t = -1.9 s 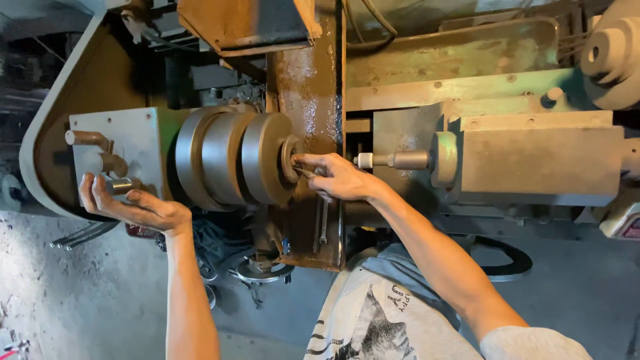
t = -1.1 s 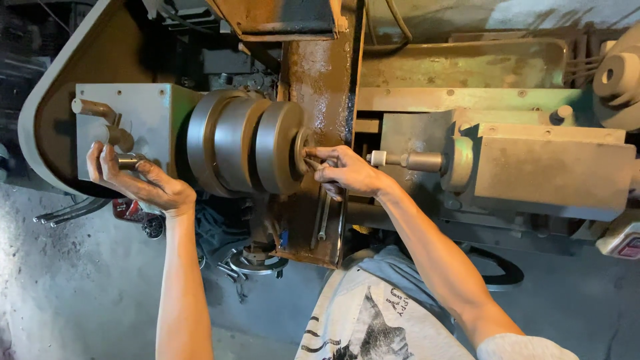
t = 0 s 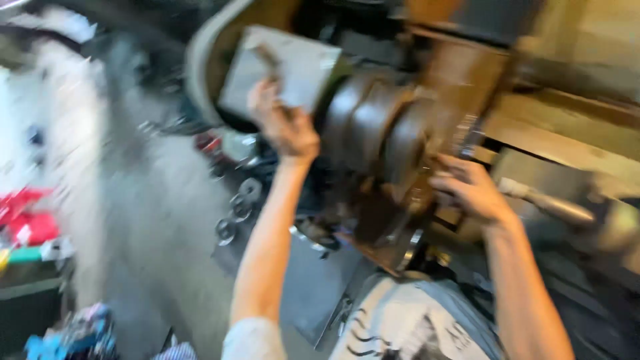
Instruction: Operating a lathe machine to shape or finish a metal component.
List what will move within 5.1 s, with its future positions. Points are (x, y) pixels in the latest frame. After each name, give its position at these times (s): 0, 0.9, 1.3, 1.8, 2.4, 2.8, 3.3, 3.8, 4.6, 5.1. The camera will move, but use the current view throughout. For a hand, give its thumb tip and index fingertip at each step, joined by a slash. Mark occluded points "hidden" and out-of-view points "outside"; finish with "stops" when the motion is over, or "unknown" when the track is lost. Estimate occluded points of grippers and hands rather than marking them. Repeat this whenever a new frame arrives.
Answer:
left hand: (298, 102)/(281, 82) (311, 89)/(294, 65) (309, 89)/(296, 64) (311, 87)/(295, 65) (309, 88)/(295, 67) (310, 88)/(296, 66) stops
right hand: (436, 189)/(432, 164) (433, 185)/(428, 155) (433, 184)/(424, 156) (434, 183)/(425, 152) (433, 184)/(426, 151) (432, 183)/(424, 153) stops

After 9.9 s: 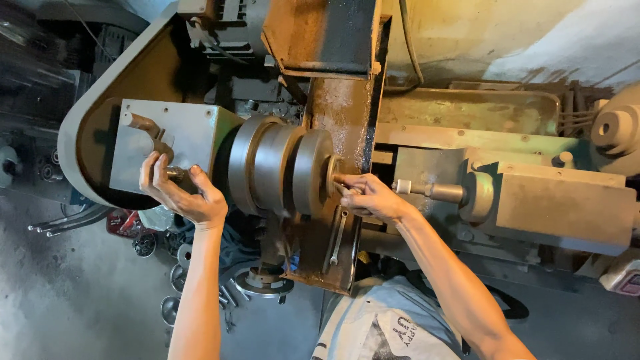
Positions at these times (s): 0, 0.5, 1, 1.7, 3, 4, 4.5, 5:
strip of abrasive cloth: (344, 189) (343, 191) (347, 195) (342, 187) (353, 202) (364, 204) (339, 189) (347, 175)
right hand: (344, 202)/(331, 176) (344, 204)/(331, 178) (348, 207)/(337, 187) (357, 205)/(348, 190) (372, 227)/(363, 213) (384, 222)/(376, 219) (367, 204)/(353, 201) (357, 201)/(350, 188)

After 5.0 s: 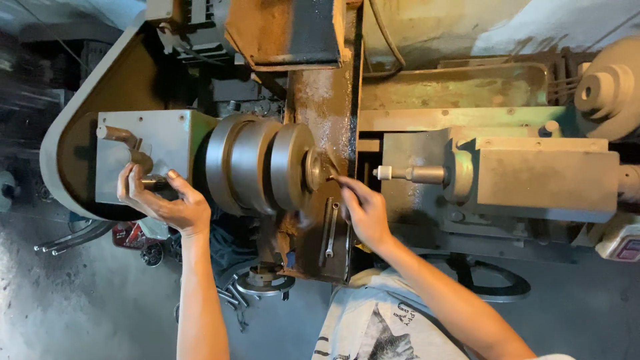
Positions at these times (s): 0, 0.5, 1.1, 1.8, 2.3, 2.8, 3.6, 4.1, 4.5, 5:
strip of abrasive cloth: (333, 170) (343, 182) (332, 174) (326, 178) stops
left hand: (168, 173)/(139, 167) (170, 171)/(141, 164) (170, 170)/(144, 164) (169, 167)/(142, 160) (170, 166)/(145, 159) (172, 165)/(149, 158) stops
right hand: (346, 195)/(338, 183) (364, 208)/(361, 187) (344, 188)/(332, 172) (335, 190)/(313, 170) (332, 194)/(312, 172) (330, 192)/(311, 172) (333, 195)/(313, 174) (332, 193)/(313, 174) stops

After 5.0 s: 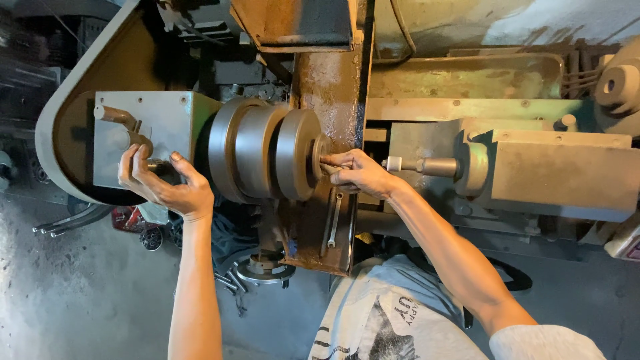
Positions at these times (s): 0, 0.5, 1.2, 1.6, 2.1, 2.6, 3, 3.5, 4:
strip of abrasive cloth: (331, 168) (335, 171) (409, 221) (463, 257) (441, 244) (272, 322) (269, 326) (243, 325) (210, 312)
left hand: (172, 154)/(150, 145) (172, 154)/(146, 147) (352, 272)/(348, 250) (460, 273)/(467, 240) (437, 282)/(444, 268) (286, 332)/(285, 327) (279, 336)/(280, 331) (260, 323)/(259, 316) (216, 311)/(219, 306)
right hand: (335, 181)/(315, 164) (337, 183)/(321, 158) (472, 233)/(472, 235) (574, 206)/(571, 207) (464, 270)/(456, 264) (300, 322)/(297, 319) (285, 333)/(285, 330) (245, 329)/(247, 330) (200, 318)/(203, 315)

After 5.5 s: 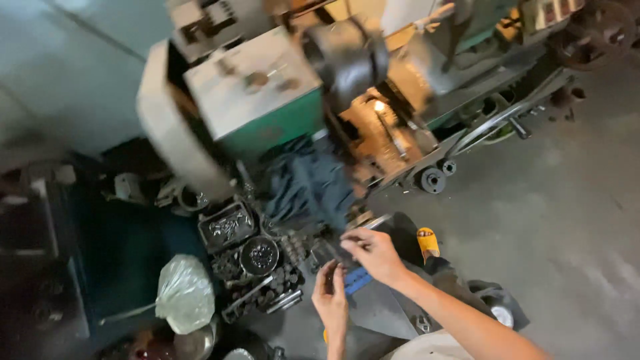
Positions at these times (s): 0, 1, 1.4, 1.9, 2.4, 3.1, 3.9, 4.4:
strip of abrasive cloth: (348, 240) (407, 190) hidden hidden hidden hidden hidden hidden
dark green rag: (307, 188) (298, 211) (409, 173) (431, 188) (452, 209) (505, 187) (541, 173) (515, 167)
large lathe handwheel with crank handle: (505, 115) (505, 115) (505, 115) (505, 115) (479, 162) (606, 121) (606, 121) hidden
left hand: (338, 273)/(336, 264) (261, 223)/(273, 219) (474, 217)/(398, 149) (418, 149)/(415, 144) (432, 174)/(427, 169) (522, 143)/(518, 143) (554, 111)/(556, 112) (600, 85)/(588, 68)
right hand: (346, 248)/(343, 243) (423, 178)/(416, 178) (457, 150)/(424, 127) (538, 144)/(535, 138) (510, 171)/(511, 168) (535, 141)/(529, 138) (620, 188)/(616, 147) (564, 160)/(571, 144)

